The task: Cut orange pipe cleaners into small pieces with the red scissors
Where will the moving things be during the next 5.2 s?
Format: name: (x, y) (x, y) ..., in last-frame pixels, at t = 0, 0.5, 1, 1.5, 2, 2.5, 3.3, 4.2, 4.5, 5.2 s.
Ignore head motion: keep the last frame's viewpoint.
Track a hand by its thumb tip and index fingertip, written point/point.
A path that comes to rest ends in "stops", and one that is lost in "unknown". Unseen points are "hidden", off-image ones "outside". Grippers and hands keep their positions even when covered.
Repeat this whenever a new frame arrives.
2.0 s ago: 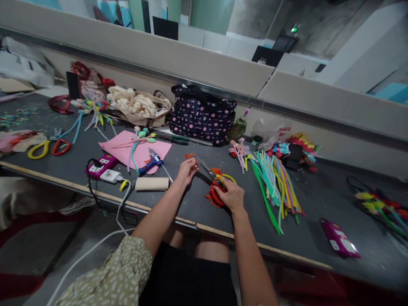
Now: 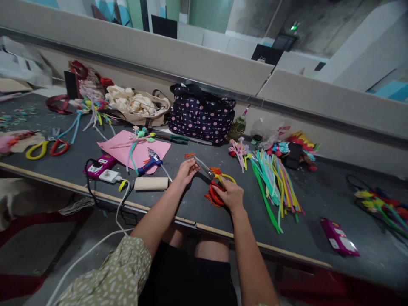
scissors with red and yellow handles: (214, 178) (216, 178) (228, 173) (232, 173) (229, 173) (224, 175) (216, 178) stops
short orange pipe cleaner piece: (197, 165) (197, 164) (199, 164) (211, 171) hidden hidden hidden hidden hidden hidden
left hand: (197, 160)/(195, 161) (197, 159)/(194, 160) (204, 167)/(202, 166) (211, 174)/(210, 174) (213, 177)/(213, 179) (204, 160)/(203, 161) (198, 158)/(197, 157) stops
right hand: (214, 186)/(219, 176) (216, 184)/(221, 175) (226, 179)/(234, 174) (229, 177)/(236, 175) (227, 178)/(234, 175) (222, 181)/(229, 174) (216, 186)/(220, 176) stops

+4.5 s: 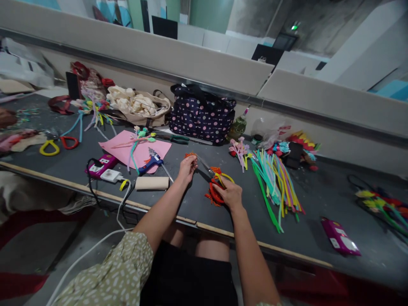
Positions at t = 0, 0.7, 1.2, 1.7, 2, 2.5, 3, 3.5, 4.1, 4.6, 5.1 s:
scissors with red and yellow handles: (214, 177) (216, 176) (219, 175) (218, 175) (219, 175) (215, 176) (215, 177) (215, 177) (217, 176) (226, 174) (233, 173)
short orange pipe cleaner piece: (196, 161) (196, 161) (197, 161) (196, 159) (196, 158) (195, 159) (198, 160) (197, 161) (196, 159) (200, 161) (215, 175)
left hand: (196, 157)/(195, 157) (197, 157)/(196, 158) (196, 157)/(195, 157) (197, 157)/(193, 156) (198, 157)/(196, 155) (198, 158)/(196, 156) (198, 159)/(197, 157) (198, 160)/(197, 158) (199, 160)/(196, 157) (203, 163)/(202, 161) (215, 179)/(216, 178)
right hand: (214, 184)/(218, 176) (216, 183)/(219, 174) (217, 181)/(224, 173) (217, 182)/(223, 173) (219, 182)/(225, 174) (215, 185)/(220, 175) (215, 185)/(219, 176) (216, 185)/(220, 176) (216, 183)/(221, 173) (224, 179)/(231, 174) (231, 176)/(234, 179)

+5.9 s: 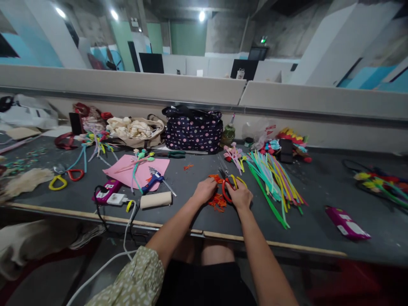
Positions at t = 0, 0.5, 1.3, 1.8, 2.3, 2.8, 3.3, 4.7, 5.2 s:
scissors with red and yellow handles: (228, 178) (221, 183) (216, 185) stops
left hand: (217, 187)/(217, 189) (199, 169)/(199, 173) (199, 169)/(196, 172) (198, 168)/(195, 173) (199, 169)/(195, 173) (198, 169)/(195, 173) (196, 168)/(195, 171) (197, 169)/(194, 169) (196, 169)/(194, 167)
right hand: (227, 183)/(232, 181) (221, 188)/(226, 180) (217, 193)/(220, 183) stops

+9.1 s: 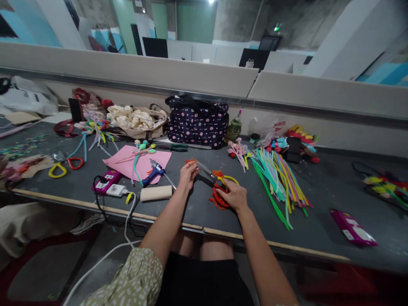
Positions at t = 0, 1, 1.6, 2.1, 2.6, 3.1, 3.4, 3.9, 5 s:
scissors with red and yellow handles: (216, 179) (216, 180) (216, 180) (216, 180) (216, 180) (219, 178) (222, 177) (233, 174) (236, 173)
short orange pipe cleaner piece: (196, 167) (197, 167) (197, 168) (197, 167) (197, 167) (197, 164) (195, 162) (217, 177) hidden
left hand: (198, 164)/(195, 163) (198, 165)/(196, 165) (198, 166)/(196, 164) (198, 166)/(196, 164) (198, 165)/(196, 164) (197, 165)/(195, 164) (196, 164)/(194, 163) (218, 183)/(217, 181) (219, 183)/(219, 183)
right hand: (218, 188)/(221, 179) (218, 189)/(222, 179) (218, 189)/(221, 179) (219, 189)/(221, 180) (218, 189)/(221, 180) (219, 186)/(224, 176) (222, 184)/(229, 176) (231, 179)/(237, 177) (232, 178)/(238, 176)

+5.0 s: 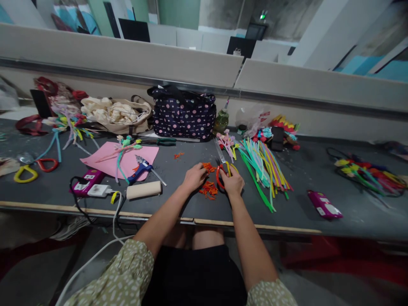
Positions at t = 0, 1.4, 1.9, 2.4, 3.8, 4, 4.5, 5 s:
scissors with red and yellow handles: (224, 165) (207, 173) stops
left hand: (208, 175)/(208, 175) (188, 159)/(186, 155) stops
right hand: (220, 169)/(226, 167) (208, 181)/(211, 170) stops

